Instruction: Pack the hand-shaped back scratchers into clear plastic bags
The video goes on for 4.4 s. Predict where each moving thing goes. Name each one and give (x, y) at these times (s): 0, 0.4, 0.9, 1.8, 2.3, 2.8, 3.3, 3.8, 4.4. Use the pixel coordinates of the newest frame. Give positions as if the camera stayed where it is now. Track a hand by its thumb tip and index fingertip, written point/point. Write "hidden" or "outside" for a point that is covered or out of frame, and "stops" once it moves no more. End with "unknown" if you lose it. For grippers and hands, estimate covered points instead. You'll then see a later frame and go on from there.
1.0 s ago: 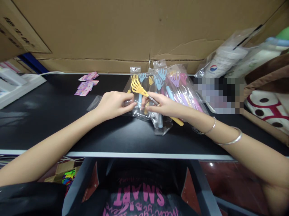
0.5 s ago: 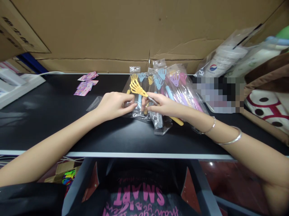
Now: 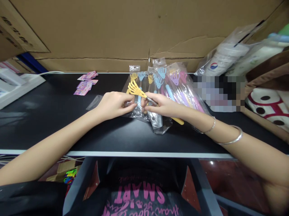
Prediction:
yellow hand-shaped back scratcher: (154, 103) (154, 104) (154, 104) (151, 106) stops

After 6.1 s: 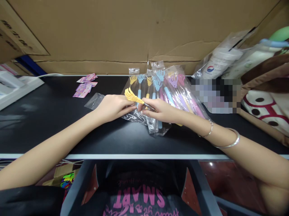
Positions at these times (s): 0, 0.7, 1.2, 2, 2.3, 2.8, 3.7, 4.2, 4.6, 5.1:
yellow hand-shaped back scratcher: (150, 107) (155, 104) (157, 103) (158, 101) (158, 100) (158, 101) (166, 90) (186, 76) (185, 78) (163, 106)
clear plastic bag: (123, 112) (125, 111) (125, 108) (126, 105) (126, 105) (126, 106) (130, 100) (143, 96) (155, 75) (146, 90)
left hand: (135, 107)/(131, 108) (134, 101)/(125, 108) (131, 97)/(121, 104) (128, 94)/(121, 101) (129, 94)/(121, 102) (130, 95)/(122, 103) (131, 97)/(130, 93) (132, 103)/(136, 96) (133, 95)/(131, 95) (140, 98)/(133, 104)
right hand: (144, 112)/(140, 111) (145, 112)/(138, 107) (144, 101)/(147, 108) (148, 107)/(147, 104) (151, 105)/(146, 102) (154, 109)/(147, 102) (152, 91)/(152, 83) (172, 67)/(174, 62) (178, 62)/(175, 66) (142, 100)/(139, 94)

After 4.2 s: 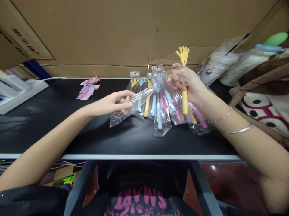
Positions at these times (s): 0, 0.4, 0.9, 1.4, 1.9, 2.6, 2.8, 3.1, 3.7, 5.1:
yellow hand-shaped back scratcher: (184, 79) (183, 81) (163, 108) (160, 105) (165, 100) (160, 106) (160, 106) (161, 105) (161, 104) (168, 96)
clear plastic bag: (144, 98) (155, 78) (146, 92) (139, 103) (133, 94) (108, 111) (110, 110) (110, 110) (110, 111) (106, 109)
left hand: (134, 105)/(137, 99) (134, 97)/(132, 97) (141, 100)/(135, 106) (143, 107)/(137, 108) (143, 107)/(136, 103) (142, 113)/(140, 102) (145, 119)/(144, 104) (144, 117)/(143, 103) (143, 114)/(142, 102) (138, 105)/(137, 96)
right hand: (171, 71)/(173, 66) (177, 66)/(174, 70) (143, 102)/(140, 97) (143, 101)/(148, 97) (148, 95)/(154, 91) (144, 105)/(145, 98) (144, 105)/(146, 97) (144, 103)/(146, 96) (148, 98)/(146, 92) (157, 84)/(154, 98)

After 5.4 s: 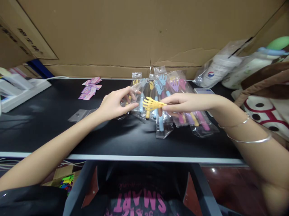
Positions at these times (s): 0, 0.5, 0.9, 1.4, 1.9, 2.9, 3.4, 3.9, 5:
yellow hand-shaped back scratcher: (172, 106) (165, 108) (167, 100) (165, 100) (166, 101) (163, 107) (162, 108) (151, 105) (145, 106)
clear plastic bag: (107, 109) (109, 109) (108, 109) (108, 110) (105, 114) (106, 114) (102, 112) (97, 108) (96, 107)
left hand: (139, 105)/(137, 97) (139, 107)/(140, 97) (139, 106)/(138, 97) (140, 108)/(138, 98) (139, 108)/(139, 99) (144, 115)/(146, 108) (142, 113)/(143, 107) (138, 108)/(140, 102) (137, 109)/(138, 105)
right hand: (160, 111)/(165, 116) (151, 112)/(154, 113) (153, 100)/(158, 105) (151, 101)/(155, 101) (151, 104)/(155, 103) (147, 110)/(151, 110) (147, 109)/(149, 107) (150, 105)/(156, 104) (150, 108)/(154, 106)

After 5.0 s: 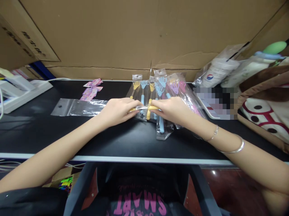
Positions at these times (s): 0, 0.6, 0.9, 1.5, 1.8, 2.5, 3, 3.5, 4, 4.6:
yellow hand-shaped back scratcher: (145, 108) (144, 107) (144, 108) (144, 109) (144, 108) (140, 112) (140, 110) (136, 113) (138, 112) (141, 107)
clear plastic bag: (98, 109) (97, 108) (98, 107) (99, 107) (99, 107) (105, 109) (105, 110) (104, 111) (108, 107) (113, 106)
right hand: (150, 110)/(154, 107) (152, 107)/(156, 104) (153, 108)/(155, 107) (154, 109)/(154, 107) (153, 108)/(154, 106) (147, 114)/(148, 106) (148, 112)/(141, 101) (147, 116)/(138, 111) (149, 113)/(142, 113) (152, 107)/(148, 110)

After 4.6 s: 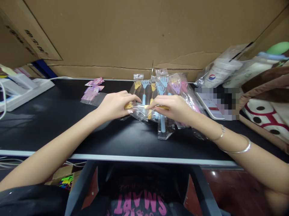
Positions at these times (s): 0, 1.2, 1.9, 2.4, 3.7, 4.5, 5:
left hand: (134, 108)/(138, 102) (133, 110)/(136, 108) stops
right hand: (154, 107)/(150, 110) (149, 115)/(146, 113) stops

